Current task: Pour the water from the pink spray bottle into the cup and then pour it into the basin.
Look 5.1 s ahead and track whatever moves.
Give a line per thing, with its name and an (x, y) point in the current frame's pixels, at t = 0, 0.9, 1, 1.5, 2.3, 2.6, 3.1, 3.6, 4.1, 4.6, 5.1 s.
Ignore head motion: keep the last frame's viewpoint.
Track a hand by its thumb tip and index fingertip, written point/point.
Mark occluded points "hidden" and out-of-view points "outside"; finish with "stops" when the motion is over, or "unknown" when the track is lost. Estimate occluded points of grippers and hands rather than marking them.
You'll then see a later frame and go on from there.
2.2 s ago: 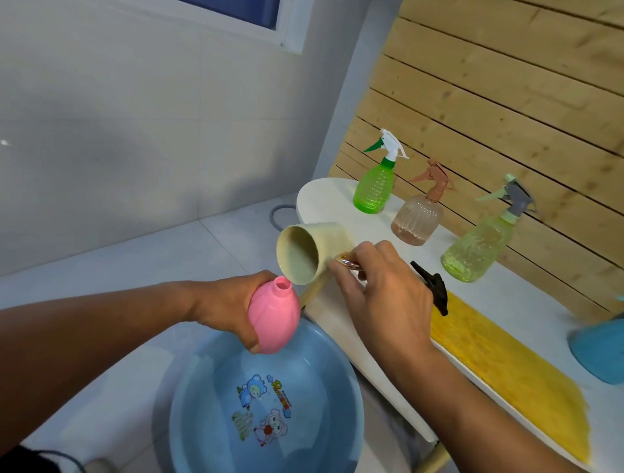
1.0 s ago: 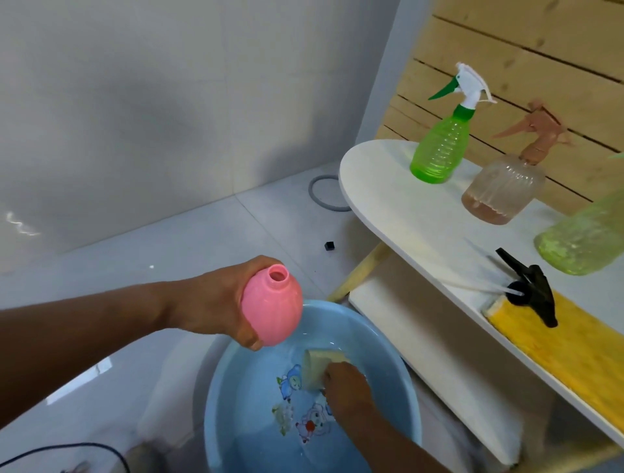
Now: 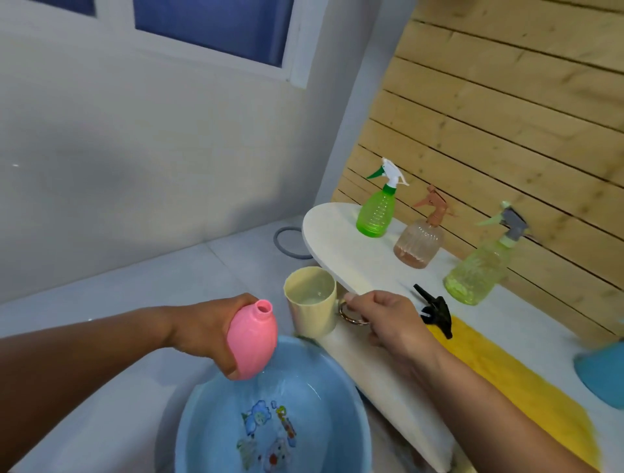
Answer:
pink spray bottle: (253, 339) (282, 338) (283, 339) (282, 338) (283, 339) (283, 340) (279, 341) (267, 346) (263, 337) (248, 328) (245, 330)
cream cup with metal ring handle: (312, 301) (326, 280) (326, 280) (328, 275) (332, 265) (329, 262) (328, 288) (310, 372) (301, 398) (269, 397) (288, 357)
left hand: (235, 376)/(263, 314) (270, 373)/(292, 312) (271, 373)/(292, 311) (270, 372)/(291, 310) (272, 374)/(294, 312) (272, 375)/(294, 311) (266, 375)/(290, 316) (252, 379)/(279, 321) (254, 371)/(273, 311) (240, 362)/(259, 303) (229, 363)/(254, 305)
right hand: (346, 295)/(357, 310) (356, 277)/(367, 288) (356, 278)/(367, 288) (356, 275)/(366, 284) (353, 278)/(361, 278) (352, 280)/(363, 284) (351, 285)/(366, 294) (329, 356)/(334, 364) (314, 397)/(309, 401) (288, 399)/(284, 410) (313, 354)/(319, 365)

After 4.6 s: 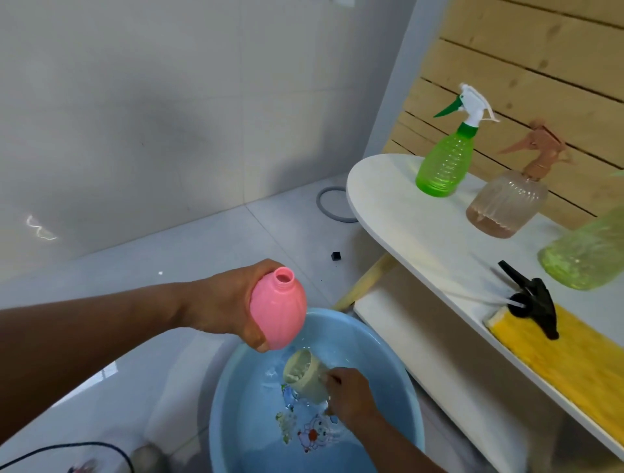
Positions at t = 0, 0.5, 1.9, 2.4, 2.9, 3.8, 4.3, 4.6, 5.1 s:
pink spray bottle: (278, 308) (274, 310) (306, 320) (308, 321) (311, 324) (312, 320) (310, 324) (300, 335) (288, 318)
cream cup with metal ring handle: (307, 375) (327, 343) (362, 260) (369, 253) (374, 246) (372, 237) (375, 247) (356, 301) (340, 375)
left hand: (268, 347)/(292, 279) (256, 348)/(285, 281) (291, 362)/(320, 286) (293, 365)/(323, 288) (296, 363)/(325, 289) (295, 359)/(325, 285) (294, 364)/(326, 293) (281, 375)/(316, 306) (275, 356)/(301, 287)
right hand: (328, 380)/(323, 390) (356, 343)/(364, 356) (411, 264)/(414, 272) (416, 262)/(418, 265) (419, 262)/(419, 259) (410, 272)/(414, 265) (415, 264)/(420, 264) (390, 283)/(397, 306) (358, 374)/(354, 377)

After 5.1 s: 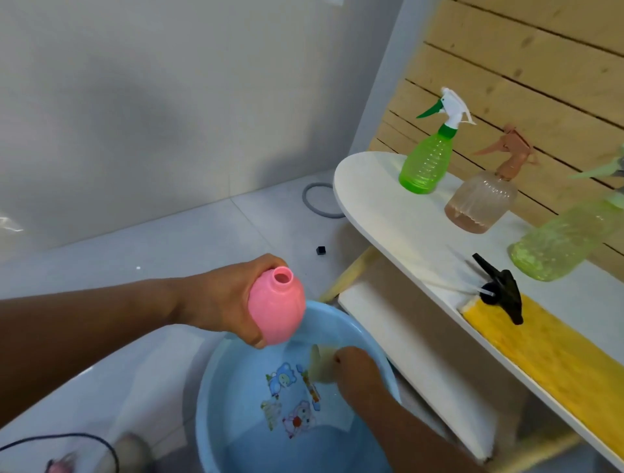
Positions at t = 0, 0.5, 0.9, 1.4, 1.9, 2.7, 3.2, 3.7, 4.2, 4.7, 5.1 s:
pink spray bottle: (277, 306) (268, 305) (259, 300) (270, 306) (294, 314) (299, 313) (300, 314) (303, 315) (303, 314) (302, 313) (280, 322)
cream cup with metal ring handle: (325, 364) (299, 370) (288, 359) (342, 301) (348, 256) (357, 254) (361, 249) (367, 242) (363, 234) (359, 241) (336, 304)
left hand: (264, 343)/(290, 277) (258, 343)/(284, 277) (247, 338)/(275, 272) (253, 345)/(285, 276) (279, 350)/(307, 281) (287, 351)/(314, 281) (288, 353)/(316, 283) (290, 354)/(318, 285) (291, 353)/(319, 283) (288, 350)/(318, 283) (263, 361)/(296, 296)
right hand: (341, 362)/(338, 365) (309, 379)/(307, 394) (314, 354)/(317, 367) (382, 291)/(393, 306) (398, 249)/(404, 259) (397, 254)/(405, 257) (397, 255)/(405, 254) (398, 256)/(404, 251) (390, 262)/(397, 260) (390, 260)/(396, 257) (361, 290)/(368, 308)

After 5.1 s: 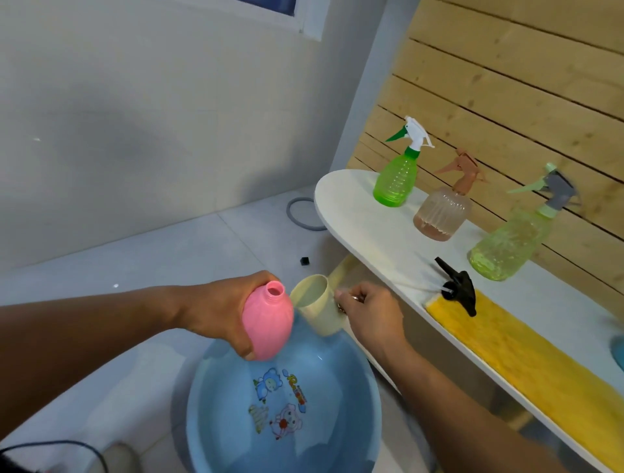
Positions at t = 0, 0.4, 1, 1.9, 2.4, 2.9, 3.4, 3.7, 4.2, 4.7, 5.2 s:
pink spray bottle: (268, 320) (257, 311) (252, 308) (271, 313) (285, 311) (287, 312) (288, 312) (287, 312) (288, 312) (289, 311) (283, 314)
cream cup with metal ring handle: (318, 304) (310, 370) (268, 369) (322, 268) (329, 249) (330, 250) (334, 249) (335, 245) (337, 240) (334, 232) (336, 254)
left hand: (253, 355)/(282, 296) (244, 344)/(271, 286) (242, 341)/(265, 285) (256, 347)/(282, 286) (275, 345)/(298, 284) (278, 347)/(301, 285) (277, 348)/(301, 284) (277, 347)/(300, 284) (277, 347)/(301, 285) (279, 345)/(303, 283) (272, 349)/(298, 291)
right hand: (339, 291)/(346, 307) (329, 368)/(327, 372) (278, 365)/(278, 370) (364, 259)/(362, 266) (369, 241)/(369, 243) (366, 245)/(367, 244) (366, 243)/(368, 241) (366, 243)/(368, 239) (364, 243)/(365, 238) (357, 248)/(360, 242) (362, 251)/(366, 247)

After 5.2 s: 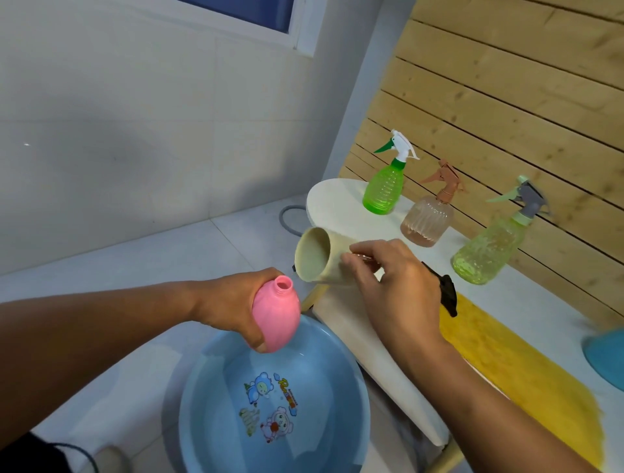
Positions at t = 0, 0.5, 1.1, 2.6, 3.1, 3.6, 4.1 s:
pink spray bottle: (276, 314) (268, 314) (249, 303) (280, 318) (281, 316) (284, 318) (287, 315)
cream cup with metal ring handle: (326, 256) (298, 368) (269, 384) (316, 258) (322, 258) (326, 254) (334, 247)
left hand: (265, 347)/(290, 292) (256, 346)/(282, 290) (242, 335)/(260, 280) (271, 350)/(293, 290) (272, 349)/(292, 289) (275, 349)/(295, 291) (278, 349)/(298, 292)
right hand: (349, 253)/(353, 249) (319, 359)/(316, 368) (276, 379)/(278, 380) (355, 248)/(359, 249) (355, 250)/(358, 250) (356, 251)/(359, 250) (362, 250)/(364, 250)

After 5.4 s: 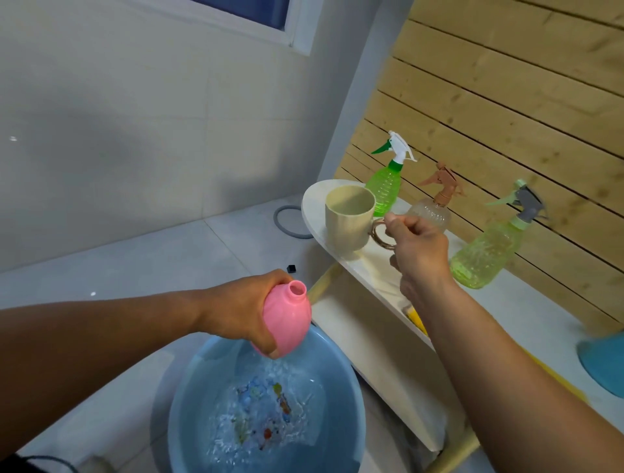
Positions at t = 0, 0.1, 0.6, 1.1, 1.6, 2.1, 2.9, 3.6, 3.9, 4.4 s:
pink spray bottle: (287, 318) (285, 316) (285, 309) (285, 309) (315, 308) (317, 310) (316, 306) (323, 313) (327, 323) (376, 278)
cream cup with metal ring handle: (349, 218) (343, 214) (336, 211) (342, 209) stops
black spray head with tube: (437, 295) (437, 295) (437, 295) (437, 295) (449, 293) (453, 260) (418, 229) (364, 281) (360, 275) (475, 206)
left hand: (279, 353)/(300, 289) (279, 352)/(298, 287) (278, 344)/(297, 281) (279, 344)/(298, 282) (311, 342)/(325, 278) (316, 345)/(327, 282) (318, 342)/(327, 277) (324, 347)/(337, 283) (323, 355)/(342, 297) (377, 306)/(388, 247)
right hand: (390, 212)/(390, 221) (381, 211)/(383, 221) (367, 218)/(368, 224) (390, 209)/(396, 220) (421, 278)/(450, 304) (421, 263)/(422, 278) (337, 258)/(377, 214) (336, 300)/(331, 274) (332, 306)/(338, 281) (392, 249)/(393, 239)

